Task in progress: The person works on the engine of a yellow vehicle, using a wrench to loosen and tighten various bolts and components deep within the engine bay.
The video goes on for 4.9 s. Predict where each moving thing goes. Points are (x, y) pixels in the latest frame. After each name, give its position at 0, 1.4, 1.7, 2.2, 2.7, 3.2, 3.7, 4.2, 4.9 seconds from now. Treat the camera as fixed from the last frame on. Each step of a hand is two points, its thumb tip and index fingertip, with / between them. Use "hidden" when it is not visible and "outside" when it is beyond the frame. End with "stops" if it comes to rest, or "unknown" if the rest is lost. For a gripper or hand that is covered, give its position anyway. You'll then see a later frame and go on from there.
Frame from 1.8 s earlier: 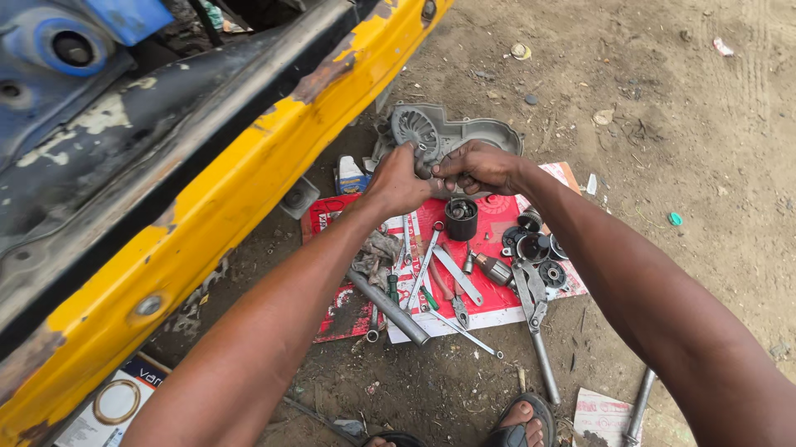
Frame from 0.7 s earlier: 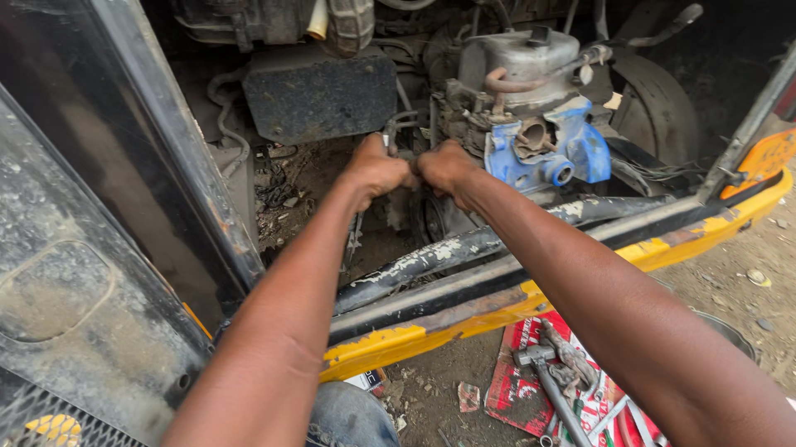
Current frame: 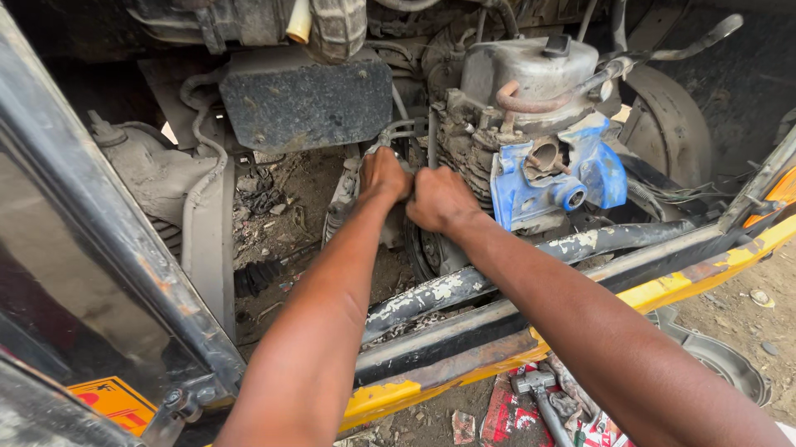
small silver wrench: hidden (412, 150) (407, 146) (393, 150) (389, 155) (395, 157) (388, 157) stops
left hand: (402, 177)/(394, 169) (418, 176)/(404, 155) (415, 174)/(404, 156) (411, 175)/(397, 174) (409, 171)/(394, 170) (411, 173)/(405, 173) (410, 175)/(392, 171) stops
right hand: (419, 201)/(426, 192) (418, 204)/(431, 189) (420, 206)/(434, 192) (412, 205)/(428, 190) (403, 205)/(426, 187) (409, 207)/(424, 191) (402, 208)/(420, 193) (403, 209)/(420, 189) (408, 210)/(424, 194)

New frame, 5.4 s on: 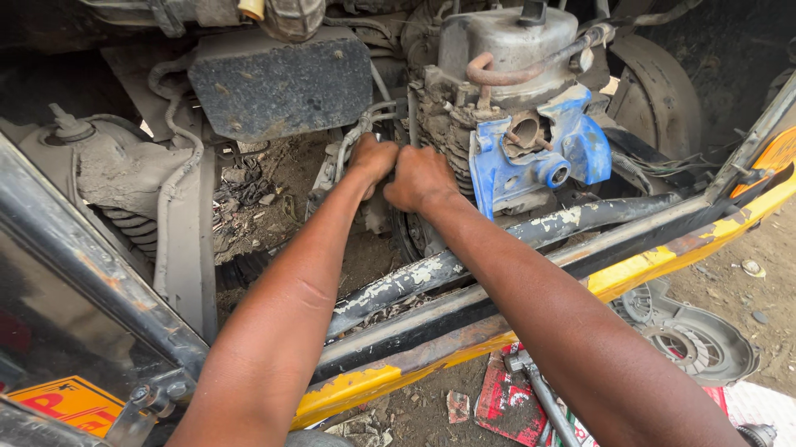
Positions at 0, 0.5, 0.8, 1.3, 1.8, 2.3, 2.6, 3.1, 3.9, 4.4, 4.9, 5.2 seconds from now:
left hand: (393, 153)/(380, 147) (369, 172)/(369, 156) (371, 177)/(375, 164) (371, 183)/(377, 169) (384, 184)/(387, 170) (374, 169)/(381, 162) (372, 167)/(379, 151) (368, 174)/(380, 148) (367, 177)/(380, 152) (370, 174)/(381, 165) (367, 173)/(377, 164) (364, 179)/(375, 167)

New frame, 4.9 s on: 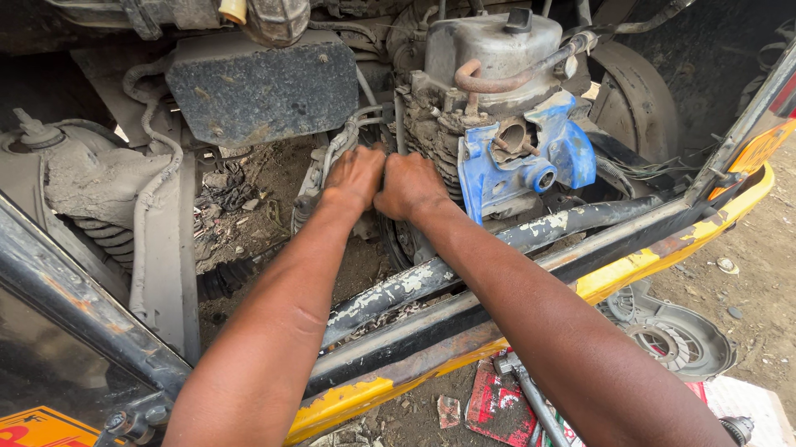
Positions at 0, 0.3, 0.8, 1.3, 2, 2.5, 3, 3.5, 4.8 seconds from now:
left hand: (355, 177)/(366, 168) (353, 183)/(363, 171) (353, 194)/(368, 167) (347, 190)/(366, 168) (355, 181)/(365, 167) (351, 183)/(362, 171) (365, 186)/(368, 183) (357, 208)/(356, 190) (366, 222)/(371, 228)
right hand: (386, 199)/(397, 183) (386, 200)/(397, 183) (385, 197)/(395, 180) (387, 200)/(398, 184) (387, 199)/(398, 178) (385, 199)/(396, 181) (390, 197)/(400, 181) (389, 206)/(390, 196) (391, 226)/(352, 175)

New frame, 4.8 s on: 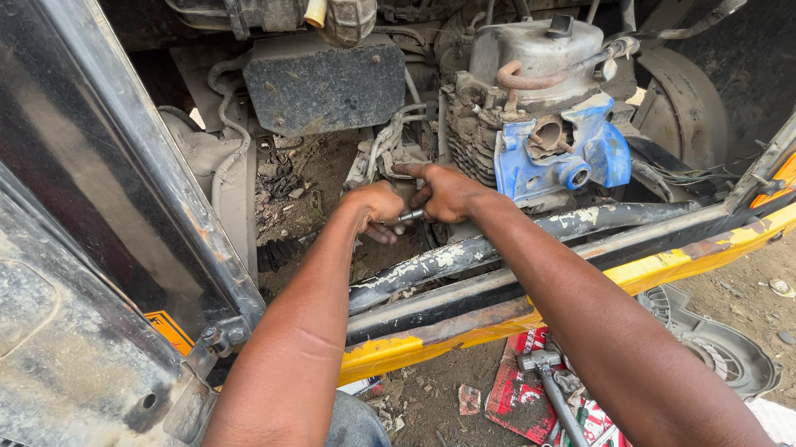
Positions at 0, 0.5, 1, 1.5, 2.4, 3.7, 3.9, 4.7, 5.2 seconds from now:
small silver wrench: (409, 216) (411, 216) (399, 249) (390, 274) (404, 270) (397, 268) (398, 269) hidden hidden
left hand: (403, 213)/(408, 219) (417, 212)/(422, 207) (412, 245)/(406, 252) (422, 273)/(422, 279) (423, 263)/(424, 270) (420, 261)/(423, 263) (422, 262)/(424, 265) (424, 280)/(433, 278) (425, 282)/(429, 280)
right hand: (427, 217)/(393, 167) (423, 212)/(406, 172) (420, 205)/(410, 192) (414, 206)/(411, 197) (420, 205)/(417, 199) stops

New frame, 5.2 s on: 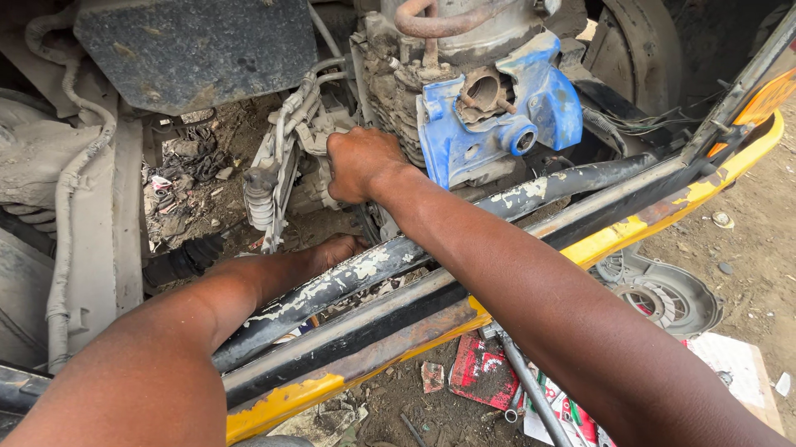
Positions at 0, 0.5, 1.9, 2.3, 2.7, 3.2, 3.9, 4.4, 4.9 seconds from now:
left hand: (373, 258)/(377, 255) (375, 258)/(379, 255) (363, 259)/(363, 265) (357, 260)/(359, 265) (357, 256)/(356, 259) (351, 250)/(347, 242) (361, 254)/(367, 259) (359, 257)/(364, 261) (357, 255)/(361, 257)

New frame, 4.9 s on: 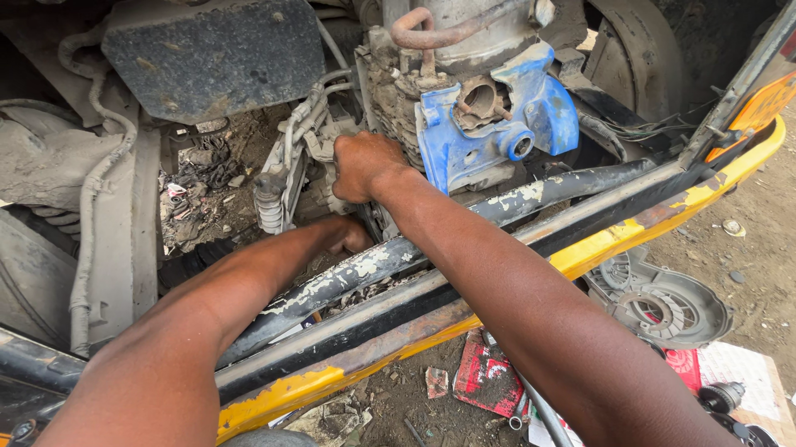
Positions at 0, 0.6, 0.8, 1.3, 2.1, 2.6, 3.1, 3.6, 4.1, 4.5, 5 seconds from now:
left hand: (368, 261)/(371, 262) (368, 264)/(370, 261) (367, 263)/(370, 263) (372, 263)/(372, 263) (370, 260)/(372, 260) (370, 261)/(372, 260) (372, 256)/(373, 253) (372, 254)/(375, 247) (371, 260)/(374, 257) (370, 261)/(374, 260) (371, 256)/(374, 250)

